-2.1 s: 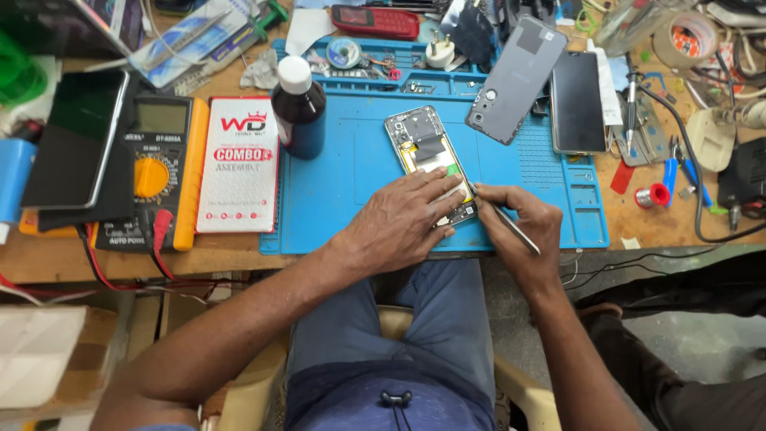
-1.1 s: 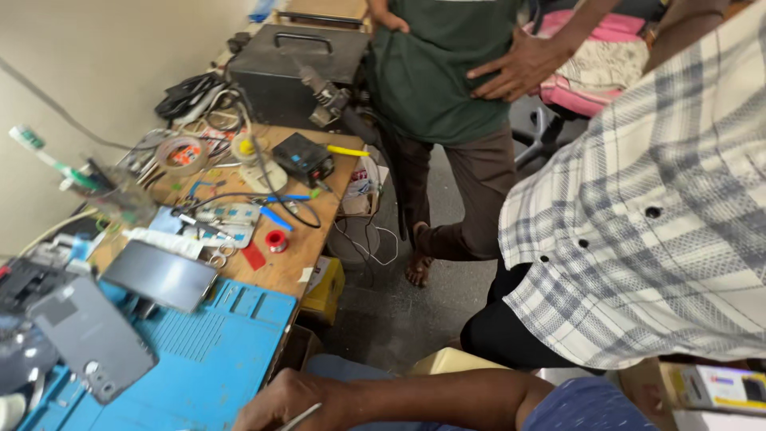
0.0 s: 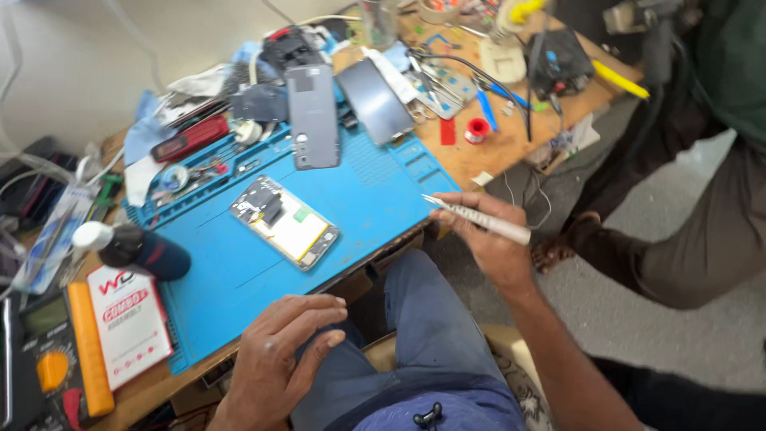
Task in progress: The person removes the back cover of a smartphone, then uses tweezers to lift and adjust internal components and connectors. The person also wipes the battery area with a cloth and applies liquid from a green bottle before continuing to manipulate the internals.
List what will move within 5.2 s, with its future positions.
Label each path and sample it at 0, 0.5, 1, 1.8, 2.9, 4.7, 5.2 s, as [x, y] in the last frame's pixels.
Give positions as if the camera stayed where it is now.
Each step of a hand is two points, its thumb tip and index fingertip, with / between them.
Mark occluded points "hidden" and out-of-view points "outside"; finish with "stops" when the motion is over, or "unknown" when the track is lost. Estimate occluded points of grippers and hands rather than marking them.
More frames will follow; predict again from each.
metal tweezers: [479, 219] [347, 190] stops
small crumpled grey cloth: [20, 282] [20, 282] [20, 282] [20, 282] outside hidden [287, 211]
dark brown bottle with white cap: [141, 251] [141, 251] [141, 251] [141, 251] [141, 251] outside outside
left hand: [340, 332]/[336, 311] [300, 342]/[292, 318] [248, 382]/[233, 372] [269, 390]/[264, 380] outside/[198, 421] outside outside
right hand: [441, 219]/[440, 203] [423, 118]/[426, 111] [372, 37]/[366, 32] [153, 150]/[159, 144] [85, 157]/[73, 152] unknown

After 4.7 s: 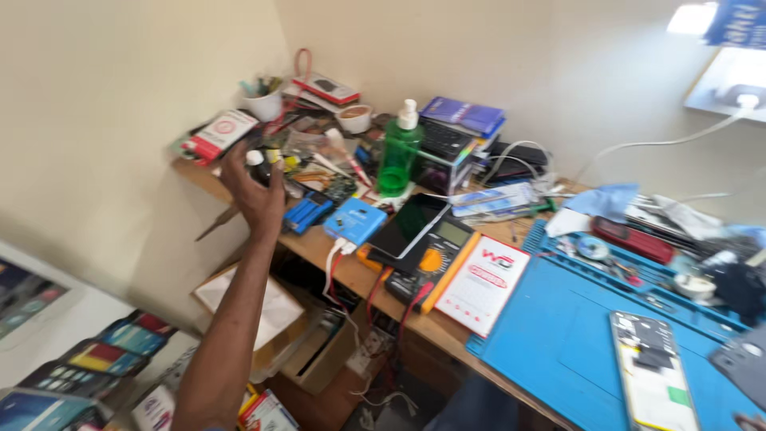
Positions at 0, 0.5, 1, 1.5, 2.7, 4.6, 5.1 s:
small crumpled grey cloth: hidden [748, 414] [747, 419] [690, 306] [603, 208] hidden hidden
dark brown bottle with white cap: [261, 171] [268, 162] [274, 153] [281, 144] stops
green spray bottle: [399, 153] [395, 128] [523, 203] [579, 285] [531, 294] hidden hidden
left hand: [290, 165]/[247, 140] [387, 142]/[382, 98] [505, 211]/[491, 138] [588, 307]/[605, 210] [528, 295]/[550, 220] outside unknown

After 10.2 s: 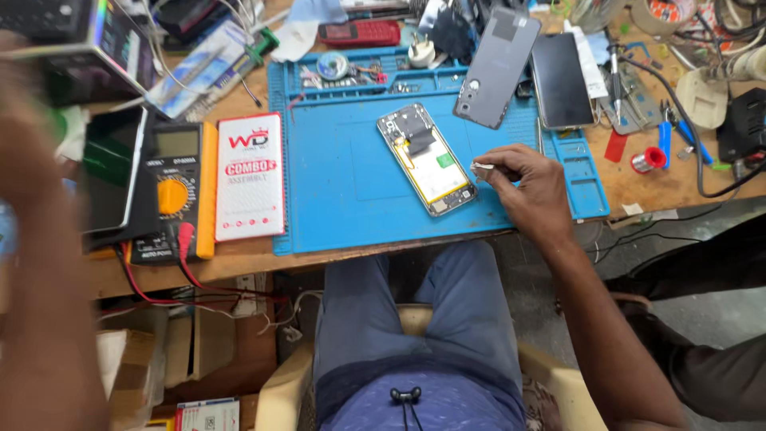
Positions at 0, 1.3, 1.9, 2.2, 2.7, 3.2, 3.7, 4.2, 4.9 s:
small crumpled grey cloth: [482, 168] [448, 159] [444, 152] [443, 151] [441, 149] [439, 148] [453, 173] [454, 167] [420, 128]
right hand: [485, 168]/[477, 156] [455, 164]/[462, 164] [443, 144]/[449, 144] [438, 136]/[441, 135] [432, 125]/[437, 128] [441, 139]/[447, 141] [456, 165]/[463, 164] [454, 162]/[463, 164] [421, 116]/[426, 116]

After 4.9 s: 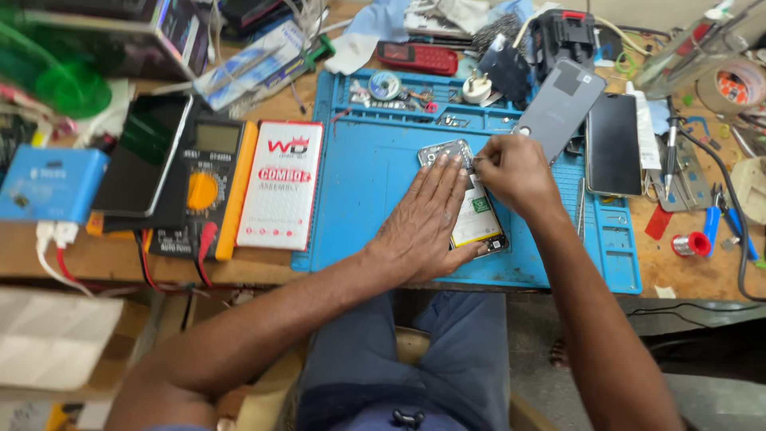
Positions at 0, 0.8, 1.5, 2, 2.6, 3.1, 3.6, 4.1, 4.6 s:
metal tweezers: [580, 210] [580, 210] [580, 210] [580, 210] [629, 254] [582, 250] [517, 180] [497, 189] [499, 184]
small crumpled grey cloth: [475, 165] [541, 166] [613, 167] [583, 214] stops
opened smartphone with exposed internals: [467, 200] [468, 203] [475, 201] [466, 216] [474, 233] [474, 233] [466, 221] [459, 219] [458, 219]
left hand: [484, 248]/[459, 169] [484, 248]/[458, 172] [472, 221]/[462, 159] [412, 182]/[411, 143] [437, 249]/[446, 215] [491, 284]/[492, 273] [470, 239]/[461, 187] [471, 243]/[453, 186] [471, 244]/[453, 186]
right hand: [473, 147]/[477, 147] [504, 222]/[511, 222] [609, 217]/[617, 179] [601, 242]/[617, 219] [638, 285]/[640, 253] [527, 271]/[536, 253] [482, 175]/[484, 160] [468, 176]/[467, 161] [467, 177]/[467, 164]

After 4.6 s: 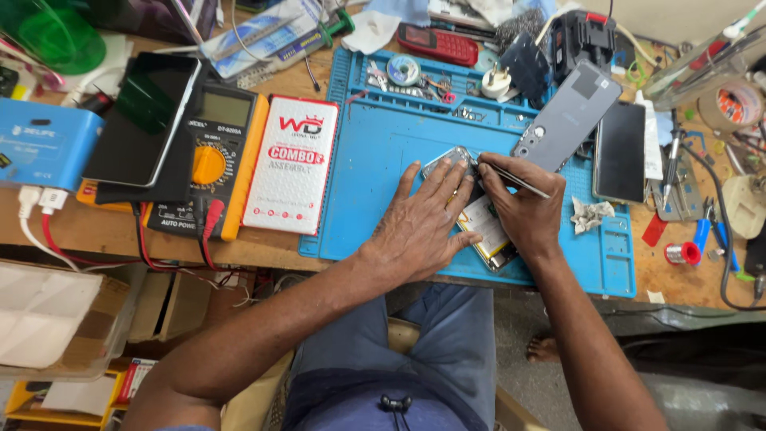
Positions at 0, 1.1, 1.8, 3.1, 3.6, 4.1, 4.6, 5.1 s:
metal tweezers: [516, 180] [504, 172] [496, 166] [480, 189] [485, 175] [494, 163] [507, 159] [511, 153]
left hand: [478, 237]/[466, 176] [477, 243]/[465, 179] [474, 246]/[456, 179] [424, 190]/[424, 98] [427, 194]/[419, 99] [432, 197]/[429, 138] [455, 209]/[454, 169] [456, 213]/[455, 167]
right hand: [484, 168]/[485, 155] [472, 157]/[470, 144] [461, 161]/[458, 148] [435, 186]/[430, 173] [446, 172]/[441, 159] [458, 156]/[456, 144] [472, 148]/[469, 138] [470, 147]/[469, 138]

